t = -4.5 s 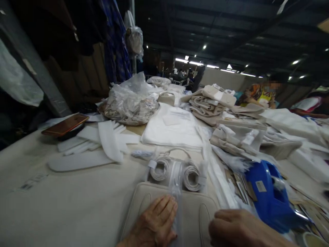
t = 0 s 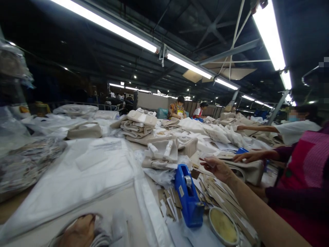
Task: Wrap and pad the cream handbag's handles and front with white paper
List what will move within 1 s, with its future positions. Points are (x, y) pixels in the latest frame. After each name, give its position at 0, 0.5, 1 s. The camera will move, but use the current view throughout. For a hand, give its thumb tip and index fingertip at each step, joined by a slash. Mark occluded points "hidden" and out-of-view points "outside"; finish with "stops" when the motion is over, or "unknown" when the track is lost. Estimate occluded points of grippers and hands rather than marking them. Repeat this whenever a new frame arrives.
small white wrapping paper piece: (205, 163) (158, 183) (118, 222)
right hand: (205, 159)/(204, 159) (161, 191)/(154, 187) (125, 228)/(118, 228)

